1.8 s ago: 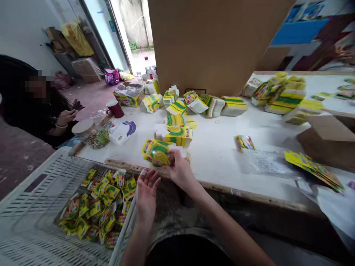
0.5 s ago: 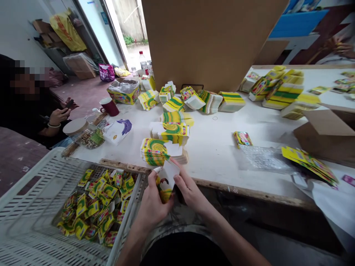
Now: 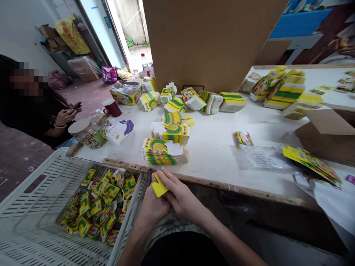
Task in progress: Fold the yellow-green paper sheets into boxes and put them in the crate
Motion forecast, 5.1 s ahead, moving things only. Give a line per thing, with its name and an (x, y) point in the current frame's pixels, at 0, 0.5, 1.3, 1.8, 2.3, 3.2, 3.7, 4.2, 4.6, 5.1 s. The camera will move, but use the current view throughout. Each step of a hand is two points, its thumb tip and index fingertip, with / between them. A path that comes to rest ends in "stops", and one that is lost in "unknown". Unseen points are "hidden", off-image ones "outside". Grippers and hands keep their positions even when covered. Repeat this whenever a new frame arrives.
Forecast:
yellow-green paper box: (160, 186) (164, 182) (168, 184) (115, 196) stops
yellow-green paper box: (159, 147) (159, 147) (159, 147) (159, 147) (135, 182) (158, 181) (163, 184) (170, 188) (172, 191) (166, 181)
left hand: (171, 191)/(169, 181) (167, 192)/(159, 175) (173, 193)/(166, 178) (129, 179)/(143, 174) (122, 179)/(141, 175) (151, 178)/(148, 171) (173, 194)/(163, 171) (175, 193)/(165, 176) (173, 196)/(167, 176) (169, 189)/(160, 173)
right hand: (164, 192)/(158, 171) (174, 191)/(168, 186) (172, 175)/(165, 165) (164, 153)/(163, 143) (146, 214)/(149, 184) (169, 186)/(167, 185) (171, 191)/(165, 171) (176, 179)/(163, 176) (171, 185)/(162, 170) (171, 184)/(167, 163)

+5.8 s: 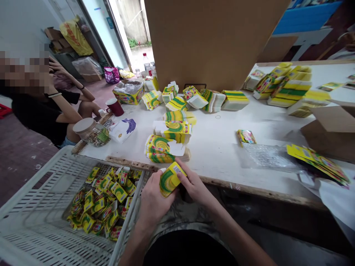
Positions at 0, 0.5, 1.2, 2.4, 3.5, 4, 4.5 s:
yellow-green paper box: (171, 178) (102, 187) hidden hidden hidden hidden hidden
yellow-green paper box: (162, 145) (159, 145) (138, 180) (174, 188) (169, 179) (168, 178) hidden
left hand: (173, 188)/(162, 172) (109, 184)/(124, 175) (131, 173)/(142, 171) (175, 195)/(171, 175) (171, 190)/(164, 170) (174, 187)/(161, 171) (133, 178)/(142, 171)
right hand: (177, 173)/(173, 159) (163, 154)/(165, 142) (149, 205)/(150, 181) (174, 180)/(165, 168) (176, 186)/(169, 174) (175, 167)/(170, 159) (168, 155)/(165, 144)

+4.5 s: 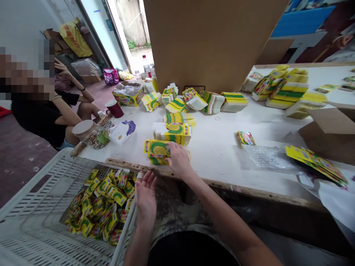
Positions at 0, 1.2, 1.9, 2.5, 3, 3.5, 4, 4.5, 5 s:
yellow-green paper box: (159, 149) (159, 174) (175, 187) (170, 180) (171, 179) (133, 179) hidden hidden hidden
yellow-green paper box: hidden (161, 149) (161, 149) (161, 149) (161, 149) (161, 149) (154, 160) (148, 185) (149, 181)
left hand: (134, 181)/(143, 174) (154, 174)/(154, 175) (179, 197)/(168, 171) (172, 191)/(164, 172) (171, 189)/(165, 169) (143, 184)/(137, 173) (147, 178)/(151, 171) (142, 184)/(149, 174) (142, 180)/(147, 167)
right hand: (169, 157)/(166, 146) (168, 179)/(171, 184) (179, 179)/(175, 160) (177, 181)/(170, 165) (176, 182)/(177, 159) (167, 163)/(167, 148) (165, 170)/(165, 156) (161, 191)/(165, 177) (163, 190)/(165, 173)

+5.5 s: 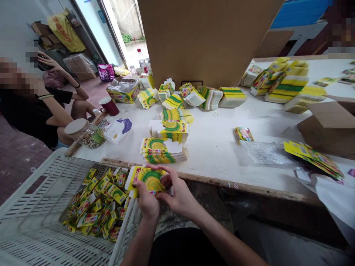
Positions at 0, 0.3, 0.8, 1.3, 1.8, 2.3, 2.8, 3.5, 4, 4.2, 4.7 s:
yellow-green paper box: (146, 180) (149, 181) (154, 178) (162, 186) (161, 180) (164, 178) (169, 182) (164, 184) (163, 177) (164, 176) (125, 179)
left hand: (134, 178)/(147, 167) (142, 177)/(151, 171) (142, 171)/(143, 171) (173, 200)/(171, 176) (171, 188)/(157, 170) (175, 186)/(161, 169) (175, 186)/(161, 168) (173, 189)/(172, 174) (168, 186)/(158, 172) (169, 185)/(159, 169) (147, 181)/(136, 173)
right hand: (159, 195)/(158, 168) (159, 197)/(158, 179) (165, 178)/(159, 182) (167, 191)/(157, 184) (192, 161)/(187, 165) (190, 168)/(189, 163) (171, 177)/(168, 165) (166, 192)/(162, 166) (171, 181)/(163, 178) (172, 182)/(165, 170) (157, 177)/(159, 156)

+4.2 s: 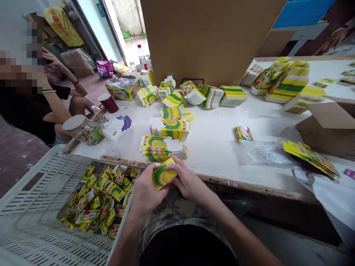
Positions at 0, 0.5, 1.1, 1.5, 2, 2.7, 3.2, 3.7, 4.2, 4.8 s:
yellow-green paper box: (165, 174) (125, 176) hidden hidden hidden hidden hidden hidden hidden hidden
yellow-green paper box: (158, 143) (158, 143) (157, 143) (136, 180) (139, 177) (155, 188) (170, 184) (164, 177) (162, 176) (154, 174)
left hand: (169, 182)/(159, 167) (147, 179)/(137, 170) (131, 171)/(141, 166) (129, 175)/(144, 169) unknown
right hand: (172, 179)/(165, 167) (157, 174)/(159, 154) (163, 147)/(164, 143) (149, 195)/(158, 188) (153, 188)/(152, 189) (172, 179)/(164, 181) (167, 170)/(163, 158) (171, 177)/(162, 163) (169, 182)/(162, 166) (163, 176)/(157, 154)

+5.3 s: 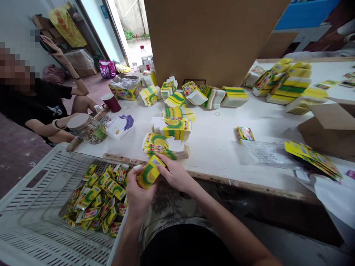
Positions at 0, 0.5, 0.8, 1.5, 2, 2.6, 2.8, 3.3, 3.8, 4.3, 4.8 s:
yellow-green paper box: (159, 142) (158, 141) (136, 176) (162, 173) (170, 180) (167, 175) (161, 177) (162, 175) (85, 188) hidden hidden
yellow-green paper box: hidden hidden (160, 144) (160, 144) (160, 144) (160, 144) (160, 144) (160, 144) (159, 144) (142, 173) (156, 168)
left hand: (155, 177)/(139, 167) (117, 173)/(134, 167) (128, 172)/(142, 167) (143, 182)/(141, 158) (178, 186)/(164, 164) (169, 184)/(160, 167) (166, 185)/(156, 169) (166, 184)/(157, 168) (96, 187)/(120, 171) (132, 173)/(144, 163) (152, 170)/(153, 166)
right hand: (158, 164)/(157, 152) (165, 150)/(166, 146) (148, 197)/(156, 182) (174, 174)/(167, 177) (170, 172)/(164, 161) (171, 177)/(165, 157) (170, 183)/(164, 167) (168, 179)/(167, 157) (164, 148)/(167, 143) (156, 183)/(161, 181) (161, 178)/(165, 173)

